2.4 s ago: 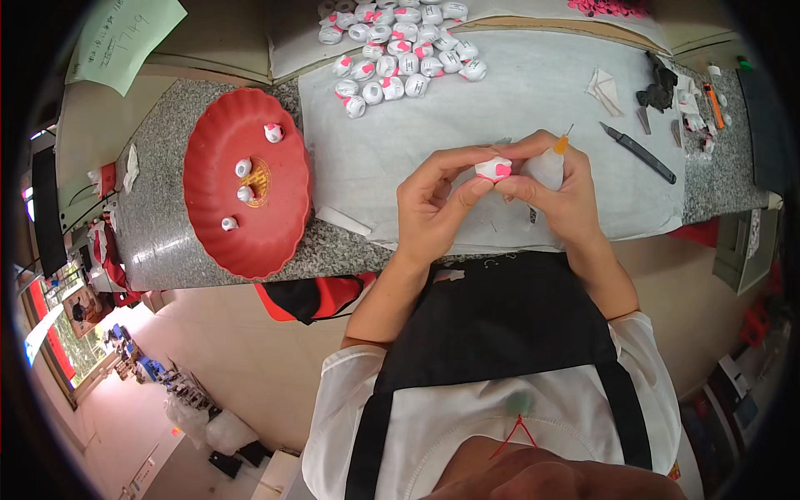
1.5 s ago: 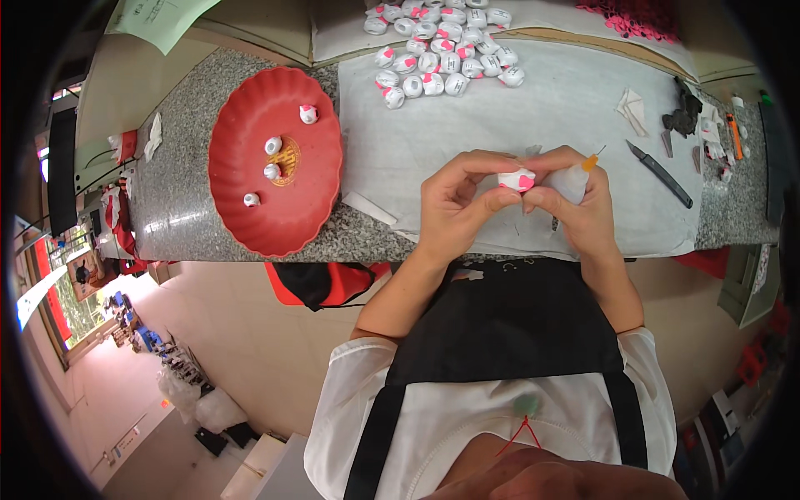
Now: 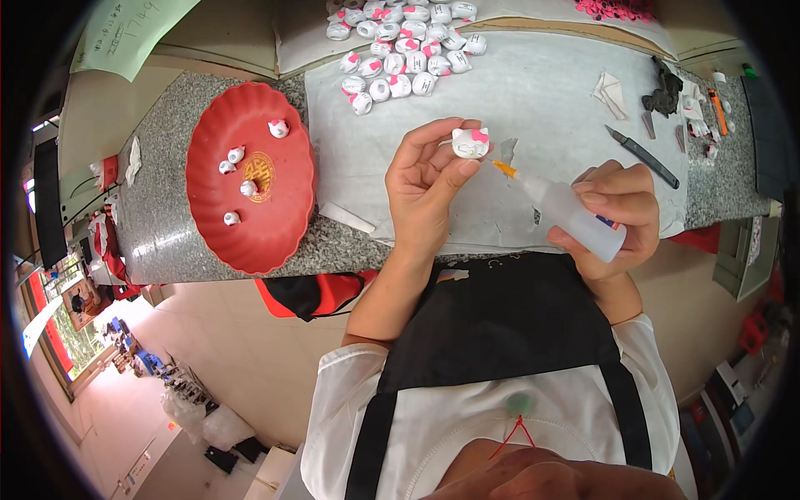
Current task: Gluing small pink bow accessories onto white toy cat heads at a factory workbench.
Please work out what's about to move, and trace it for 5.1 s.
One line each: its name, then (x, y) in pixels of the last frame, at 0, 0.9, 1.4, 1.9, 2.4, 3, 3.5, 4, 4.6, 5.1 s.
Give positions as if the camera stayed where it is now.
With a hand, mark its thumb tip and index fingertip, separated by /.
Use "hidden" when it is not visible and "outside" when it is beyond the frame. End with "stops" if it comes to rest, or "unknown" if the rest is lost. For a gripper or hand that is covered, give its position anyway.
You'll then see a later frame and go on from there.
translucent glue bottle with orange nozzle: (572, 214) (573, 220) (568, 225) (565, 223) (574, 207) outside (599, 113) (567, 164) (552, 164) (550, 173)
white toy cat head with pink bow: (470, 142) (475, 148) (477, 148) (480, 153) (479, 146) (467, 138) (472, 143) (481, 150) (487, 158) (500, 174)
tiny pink sunglasses accessory: hidden hidden hidden hidden hidden hidden (561, 110) (503, 173) (495, 171) (501, 187)
left hand: (475, 162)/(453, 119) (478, 166)/(460, 125) (481, 168)/(463, 126) (488, 174)/(470, 135) (484, 167)/(468, 129) (472, 158)/(451, 121) (476, 163)/(456, 124) (483, 168)/(471, 134) (489, 179)/(480, 144) (493, 191)/(491, 162)
right hand: (541, 236)/(590, 201) (542, 233)/(588, 207) (531, 240)/(580, 210) (527, 238)/(575, 207) (546, 213)/(586, 189) outside (563, 124)/(554, 104) (522, 174)/(529, 164) (510, 177)/(516, 144) (507, 190)/(503, 161)

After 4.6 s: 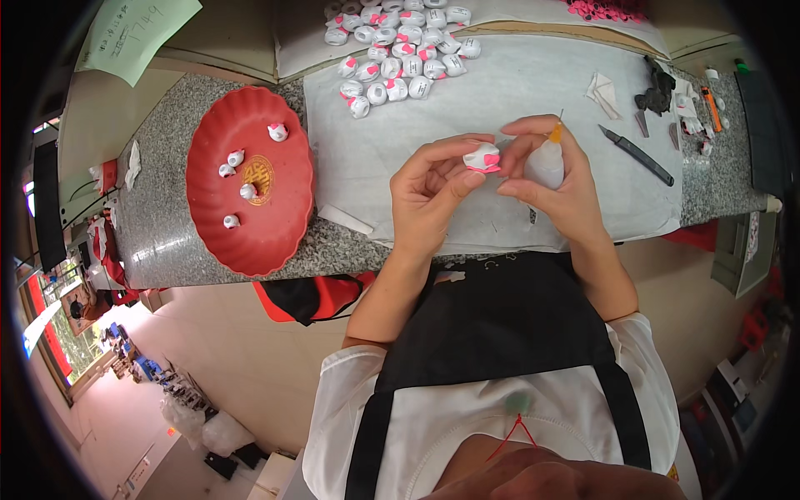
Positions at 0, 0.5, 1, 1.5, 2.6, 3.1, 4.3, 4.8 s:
translucent glue bottle with orange nozzle: (546, 162) (544, 171) (546, 167) (541, 166) (538, 179) (536, 178) (544, 195) (636, 376)
white toy cat head with pink bow: (481, 157) (495, 173) (497, 166) (490, 174) (481, 174) (479, 173) (487, 180) (544, 378)
tiny pink sunglasses accessory: (490, 170) (496, 186) (496, 177) hidden (487, 187) (484, 186) hidden hidden
left hand: (484, 178)/(475, 144) (488, 190)/(485, 161) (488, 181)/(486, 151) (485, 193)/(487, 164) (476, 189)/(468, 159) (471, 189)/(464, 162) (486, 198)/(478, 167) (552, 387)/(543, 391)
right hand: (505, 177)/(510, 143) (502, 189)/(498, 160) (507, 181)/(498, 150) (500, 191)/(496, 163) (499, 185)/(486, 158) (496, 184)/(484, 157) (499, 197)/(498, 174) (573, 396)/(574, 386)

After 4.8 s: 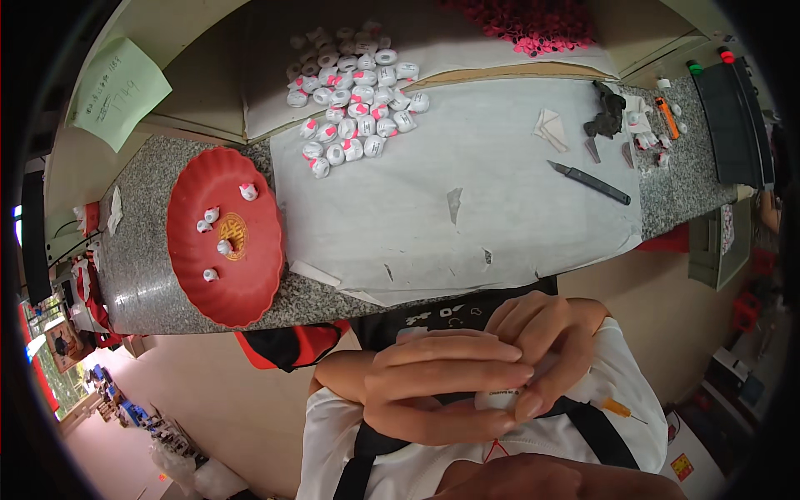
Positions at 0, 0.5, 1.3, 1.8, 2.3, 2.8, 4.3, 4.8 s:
translucent glue bottle with orange nozzle: (585, 390) (508, 225) (501, 219) (517, 201) (540, 184) (532, 246) (515, 259) (522, 254)
white toy cat head with pink bow: (498, 400) (455, 215) (363, 207) (212, 247) stops
white toy cat head with pink bow: (374, 146) (374, 146) (374, 146) (392, 160) (412, 177) (436, 196) (438, 204) (443, 204)
tiny pink sunglasses accessory: hidden (459, 228) (363, 216) hidden hidden hidden hidden hidden
left hand: (508, 408)/(493, 411) (453, 232)/(450, 200) (361, 220)/(343, 196) (377, 159)/(385, 139) (406, 182)/(411, 161) (437, 211)/(429, 171) (446, 223)/(433, 186) (451, 219)/(441, 187)
right hand: (527, 414)/(522, 404) (468, 231)/(464, 198) (466, 223)/(460, 193) (507, 220)/(512, 175) (537, 200)/(535, 162) (503, 269)/(548, 227) (486, 280)/(526, 245) (494, 269)/(530, 237)

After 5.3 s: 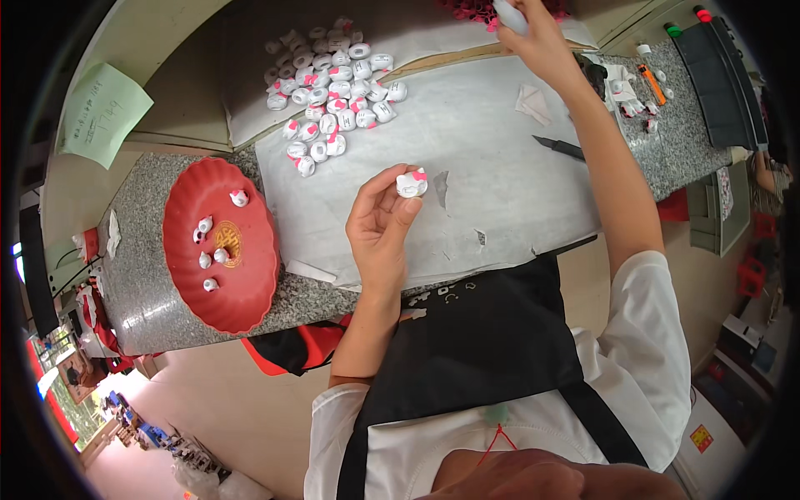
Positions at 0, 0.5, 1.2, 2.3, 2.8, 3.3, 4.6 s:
translucent glue bottle with orange nozzle: (510, 16) (513, 38) (488, 167) (485, 200) (489, 204) (490, 200) (510, 166)
white toy cat head with pink bow: (411, 184) (413, 185) (428, 201) (433, 200) (441, 211) (442, 207) (194, 259)
tiny pink sunglasses accessory: hidden (471, 43) (447, 185) (437, 212) (444, 223) (443, 218) hidden
left hand: (419, 200)/(401, 167) (416, 201)/(401, 168) (432, 217)/(417, 181) (432, 220)/(423, 191) (433, 227)/(427, 203) (433, 224)/(430, 197) (317, 184)/(302, 162)
right hand: (500, 23)/(504, 7) (480, 53)/(481, 49) (453, 190)/(455, 180) (449, 218)/(446, 186) (449, 227)/(444, 196) (451, 225)/(444, 195) (496, 187)/(494, 139)

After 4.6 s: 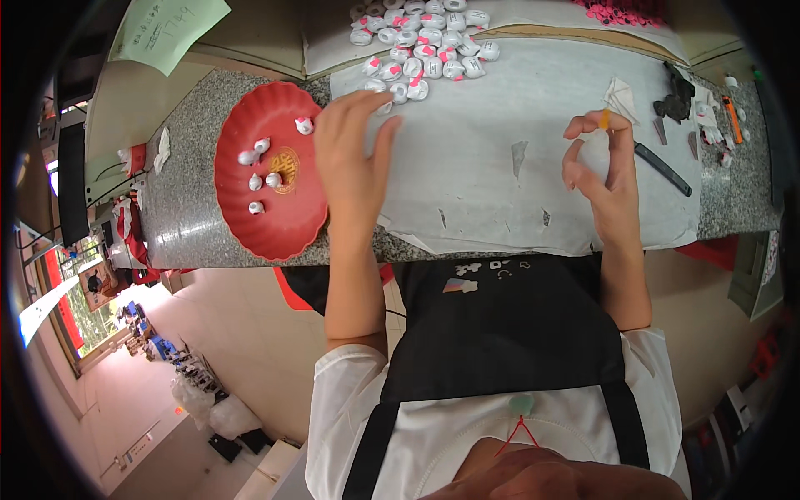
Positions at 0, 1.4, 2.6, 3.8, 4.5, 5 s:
translucent glue bottle with orange nozzle: (595, 151) (587, 218) (583, 221) (633, 19) (575, 147) (585, 176)
white toy cat head with pink bow: (418, 89) hidden (513, 154) (488, 136) (511, 159) (512, 153)
tiny pink sunglasses accessory: hidden hidden hidden hidden (531, 148) (522, 177)
right hand: (577, 168)/(583, 119) (554, 237)/(601, 206) (551, 236)/(595, 207) (620, 23)/(626, 12) (536, 155)/(539, 148) (545, 176)/(550, 169)

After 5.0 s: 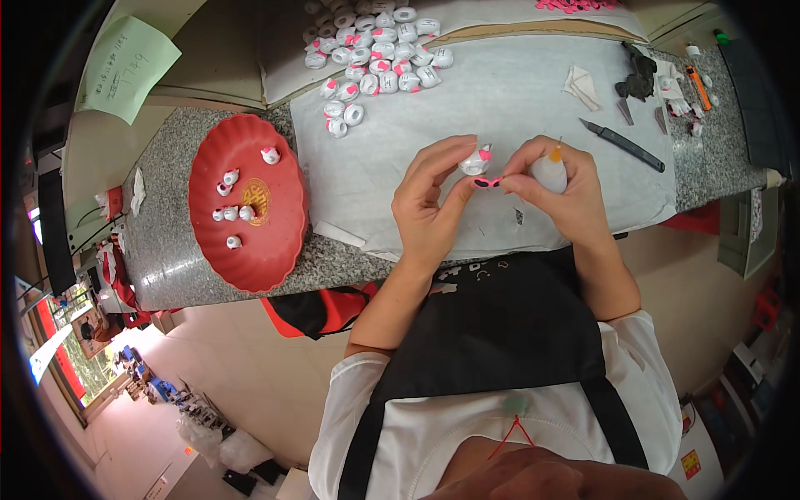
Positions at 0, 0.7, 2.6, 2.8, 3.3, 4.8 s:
translucent glue bottle with orange nozzle: (550, 172) (540, 172) (539, 183) (538, 171) (549, 162) (558, 219)
white toy cat head with pink bow: (475, 160) (476, 165) (487, 183) (486, 175) (240, 149) (240, 149)
white toy cat head with pink bow: (336, 126) (336, 126) (336, 126) (336, 126) (336, 126) (466, 156)
left hand: (479, 179)/(467, 145) (479, 184)/(472, 155) (480, 200)/(472, 174) (480, 192)/(472, 166) (335, 140)/(322, 121) (474, 176)/(456, 136)
right hand: (511, 178)/(515, 171) (499, 186)/(506, 157) (496, 202)/(494, 175) (500, 194)/(491, 164) (526, 178)/(525, 130) (529, 240)/(575, 208)

